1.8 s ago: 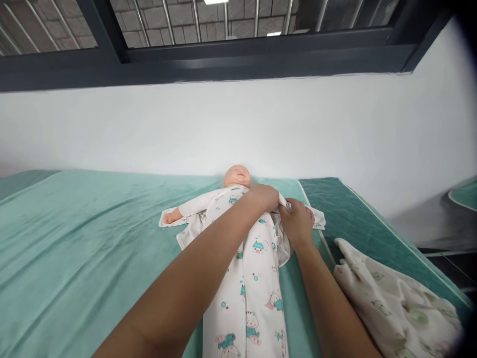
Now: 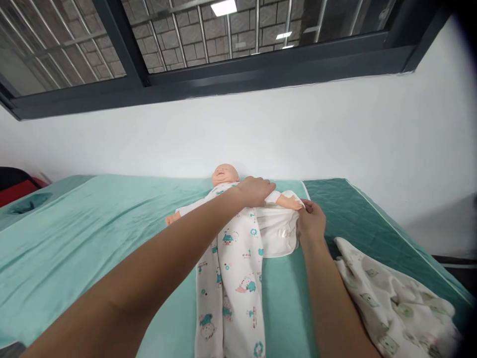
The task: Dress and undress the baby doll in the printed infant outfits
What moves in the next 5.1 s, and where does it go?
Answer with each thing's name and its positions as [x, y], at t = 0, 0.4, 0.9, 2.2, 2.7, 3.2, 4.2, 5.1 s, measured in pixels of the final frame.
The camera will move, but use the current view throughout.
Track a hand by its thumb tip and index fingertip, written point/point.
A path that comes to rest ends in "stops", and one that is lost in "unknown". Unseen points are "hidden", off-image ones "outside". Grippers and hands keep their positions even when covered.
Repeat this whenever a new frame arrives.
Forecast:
baby doll: [230, 217] [235, 208] [238, 211] stops
white pants with teal print: [233, 268] [233, 268] [228, 259] [226, 279] [227, 280] [230, 277] [235, 267] [235, 277]
left hand: [266, 203]/[269, 194] [283, 210]/[284, 200] [222, 199]/[226, 194] [228, 209]/[229, 213] [224, 206]/[221, 219] [220, 204]/[212, 220] [218, 215]/[219, 206] [215, 235]/[212, 242]
right hand: [298, 204]/[299, 200] [317, 206]/[320, 193] [249, 208]/[250, 197] [237, 223]/[244, 222] [243, 218]/[254, 227] [254, 224]/[272, 237] [253, 220]/[263, 228] [262, 225]/[267, 232]

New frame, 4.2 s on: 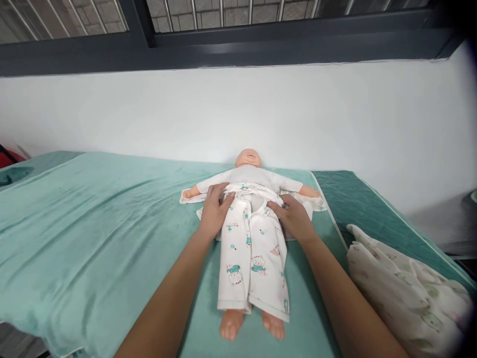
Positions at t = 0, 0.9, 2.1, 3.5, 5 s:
white pants with teal print: [253, 247] [254, 255] [251, 247] [250, 264] hidden
left hand: [232, 194]/[232, 186] [231, 214]/[226, 221] [228, 230]/[231, 227] [246, 330]/[237, 260] unknown
right hand: [268, 202]/[278, 210] [277, 207]/[284, 213] [268, 219]/[270, 217] [264, 320]/[267, 271] unknown

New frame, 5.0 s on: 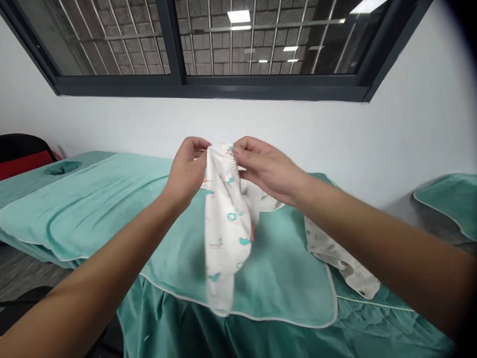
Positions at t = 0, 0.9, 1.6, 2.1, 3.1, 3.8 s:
baby doll: [252, 204] [245, 183] [198, 175] [176, 178] stops
white pants with teal print: [226, 221] [198, 216] [198, 216] [198, 216] [283, 184] [262, 227]
white shirt with teal print: [267, 202] [267, 202] [267, 202] [267, 202] [266, 216] [250, 261]
left hand: [215, 152]/[210, 149] [236, 188]/[236, 190] [187, 175]/[193, 180] [163, 180]/[167, 188] [261, 178]/[260, 160] [254, 236]/[258, 234]
right hand: [232, 147]/[237, 158] [246, 162]/[257, 158] [210, 157]/[222, 155] unknown

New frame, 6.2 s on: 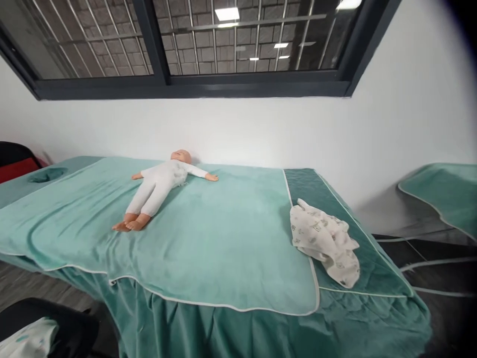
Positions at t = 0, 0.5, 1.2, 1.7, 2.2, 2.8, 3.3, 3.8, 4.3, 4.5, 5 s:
cream printed baby shirt: [313, 236] [313, 236] [310, 228] [270, 218] [262, 240] [266, 247] [262, 241] [269, 244] [276, 247] stops
cream printed baby pants: [334, 246] [334, 246] [327, 229] [285, 232] [269, 244] [279, 232] [268, 238] [246, 245] [334, 195] [328, 212] [318, 215]

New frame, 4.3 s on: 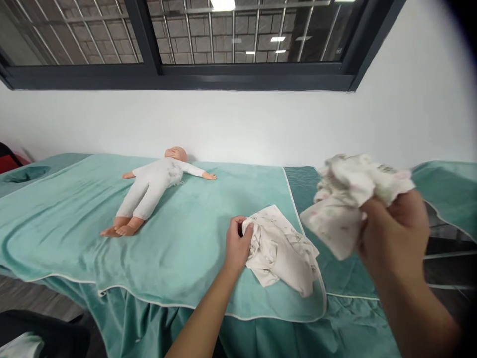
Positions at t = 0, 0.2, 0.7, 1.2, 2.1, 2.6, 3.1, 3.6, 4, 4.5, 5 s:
cream printed baby shirt: [279, 251] [281, 249] [279, 248] [254, 225] [246, 236] [238, 218] [241, 215] [240, 208] [239, 209] [239, 205] [235, 202]
cream printed baby pants: [350, 199] [336, 215] [322, 216] [324, 220] stops
left hand: [250, 224]/[247, 221] [250, 224]/[248, 222] [252, 224]/[252, 221] [257, 171]/[259, 173] [203, 190]/[184, 196] [210, 184]/[208, 179] [221, 187]/[219, 182] [225, 183]/[221, 174] [226, 184]/[221, 179] [227, 185]/[222, 180] [193, 202]/[193, 194]
right hand: [358, 196]/[368, 176] [338, 201]/[336, 196] [331, 214]/[329, 201] [255, 196]/[255, 196] [286, 184]/[277, 187] [249, 183]/[245, 177] [243, 189]/[250, 179] [242, 184]/[250, 174] [243, 186]/[251, 180] [237, 191]/[235, 189] [233, 196]/[234, 189]

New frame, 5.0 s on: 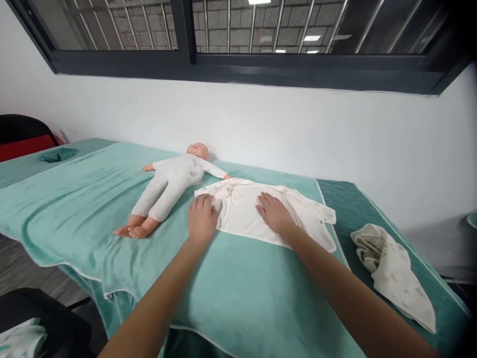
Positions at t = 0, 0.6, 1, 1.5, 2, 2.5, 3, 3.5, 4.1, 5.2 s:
cream printed baby shirt: [257, 211] [268, 210] [272, 211] [278, 211] [274, 209] [267, 211] stops
left hand: [214, 207]/[214, 198] [221, 212]/[225, 209] [236, 214]/[239, 209] [246, 223]/[251, 221] [204, 207]/[201, 200] [228, 211]/[231, 208] [229, 211]/[231, 208] [228, 211]/[230, 208] [233, 215]/[235, 211] [232, 213]/[234, 210]
right hand: [259, 206]/[259, 197] [231, 186]/[236, 181] [242, 186]/[244, 181] [254, 192]/[254, 185] [235, 187]/[234, 179] [266, 192]/[263, 183] [307, 194]/[304, 194] [287, 202]/[289, 192] [302, 201]/[296, 192] [273, 222]/[290, 231]

